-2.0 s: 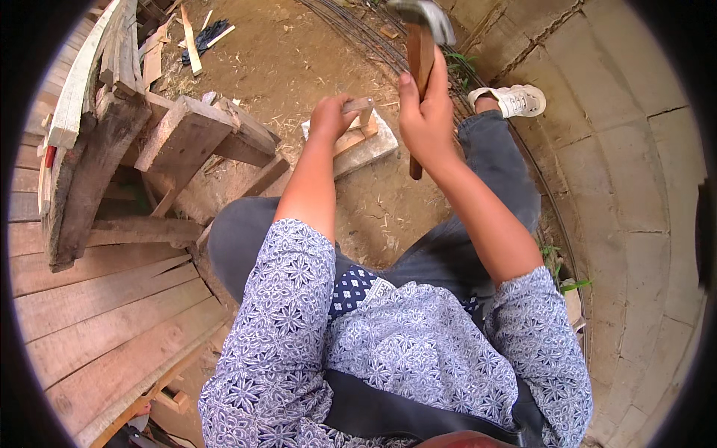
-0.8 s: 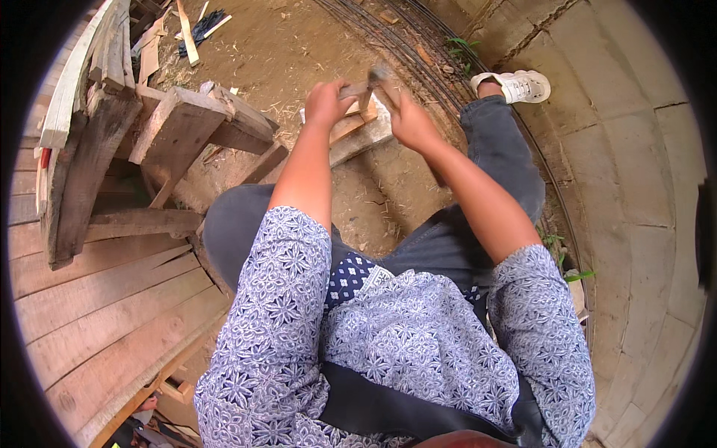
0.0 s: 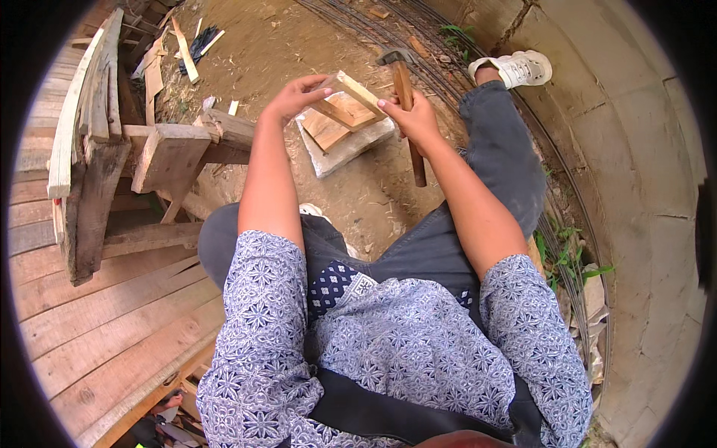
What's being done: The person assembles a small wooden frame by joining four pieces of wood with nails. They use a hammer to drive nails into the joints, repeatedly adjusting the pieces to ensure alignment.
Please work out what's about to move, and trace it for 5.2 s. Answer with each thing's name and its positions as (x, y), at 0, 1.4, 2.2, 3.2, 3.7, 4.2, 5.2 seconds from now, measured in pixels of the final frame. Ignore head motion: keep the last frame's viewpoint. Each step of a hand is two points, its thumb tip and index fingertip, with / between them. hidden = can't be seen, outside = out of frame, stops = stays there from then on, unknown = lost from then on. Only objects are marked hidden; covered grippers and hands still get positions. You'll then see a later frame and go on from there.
claw hammer with wooden handle: (408, 108) (424, 95) (423, 99) (425, 98) (424, 98) (424, 99) (425, 105)
small square wooden frame: (348, 101) (369, 59) (347, 69) (362, 61) (358, 61) (358, 60) (335, 84)
left hand: (335, 90)/(330, 78) (328, 41)/(330, 30) (309, 48)/(309, 39) (333, 56)/(323, 26) (327, 55)/(318, 27) (327, 56)/(316, 28) (336, 65)/(315, 41)
right hand: (379, 103)/(392, 98) (406, 74)/(414, 72) (406, 77)/(417, 81) (406, 77)/(419, 76) (411, 72)/(416, 76) (413, 72)/(416, 76) (415, 77)/(422, 82)

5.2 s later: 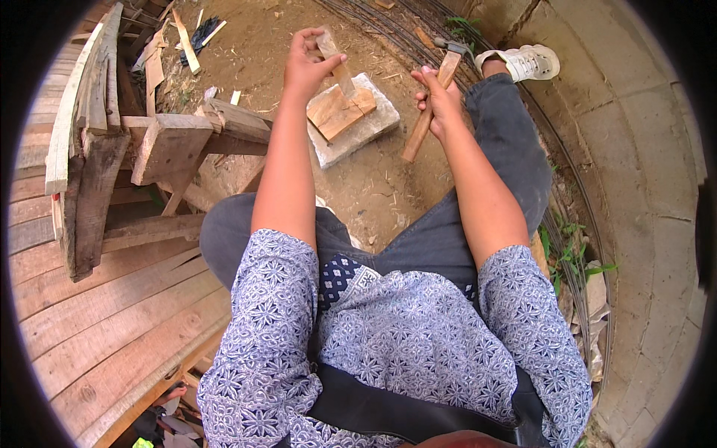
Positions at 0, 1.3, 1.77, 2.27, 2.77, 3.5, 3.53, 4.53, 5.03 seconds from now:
claw hammer with wooden handle: (435, 96) (415, 151) (412, 160) stops
small square wooden frame: (343, 74) (339, 110) (338, 111) (335, 109) (342, 108) stops
small metal nail: hidden hidden hidden hidden (407, 97) (346, 77) (342, 75) stops
left hand: (344, 54)/(322, 30) (346, 98)/(343, 79) (343, 100)/(334, 85) (345, 98)/(335, 83) (349, 98)/(338, 83) (339, 90)/(340, 79) (339, 90)/(339, 79) (341, 87)/(339, 77) (341, 84)/(337, 81)
right hand: (424, 68)/(430, 74) (411, 144)/(417, 142) (464, 154)/(467, 156) (462, 142)/(468, 144) (407, 97)/(414, 96) (345, 72)/(349, 61) (343, 73)/(347, 61) (336, 75)/(338, 63) (331, 73)/(339, 62)

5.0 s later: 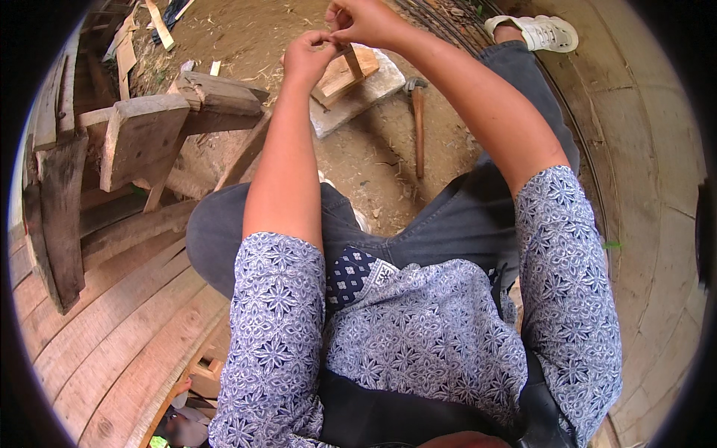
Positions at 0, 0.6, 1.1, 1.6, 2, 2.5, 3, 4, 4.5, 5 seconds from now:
right hand: (327, 31)/(336, 19) (406, 112)/(419, 112) (403, 112)/(421, 112) (405, 122)/(422, 115) (405, 122)/(420, 115) (407, 116)/(419, 119) (408, 108)/(420, 110) stops

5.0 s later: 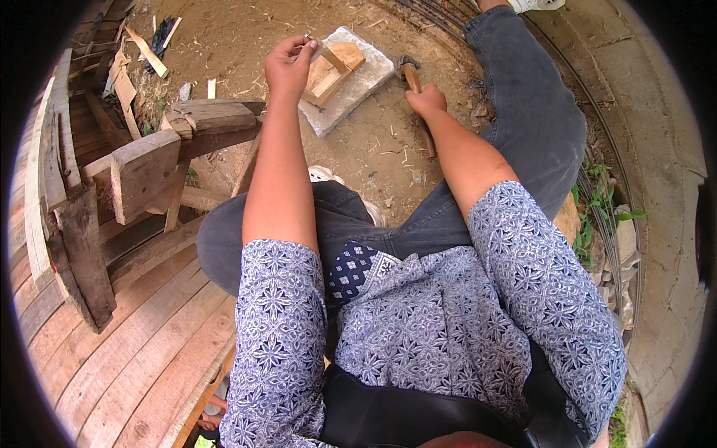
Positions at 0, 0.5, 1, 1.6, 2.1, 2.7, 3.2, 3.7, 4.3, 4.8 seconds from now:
claw hammer with wooden handle: (420, 104) (401, 24) (366, 23) (372, 43) (370, 30) (370, 25) (389, 44) (397, 51) (382, 32) (370, 19)
small metal nail: (308, 38) (317, 39) (323, 38) (324, 39) (326, 38) (326, 38) (318, 41) (319, 44) stops
left hand: (314, 43)/(309, 40) (320, 45)/(314, 41) (324, 41)/(321, 39) (327, 41)/(320, 38) (324, 53)/(315, 38) (333, 55)/(317, 44) (337, 58)/(315, 43) (334, 58)/(315, 45) (333, 60)/(316, 52) (335, 60)/(318, 53)
right hand: (407, 93)/(421, 93) (377, 11)/(379, 11) (356, 34)/(348, 15) (356, 42)/(348, 26) (356, 35)/(349, 11) (350, 39)/(345, 21) (369, 37)/(360, 21) (375, 45)/(367, 37) (361, 36)/(350, 17) (347, 36)/(337, 2)

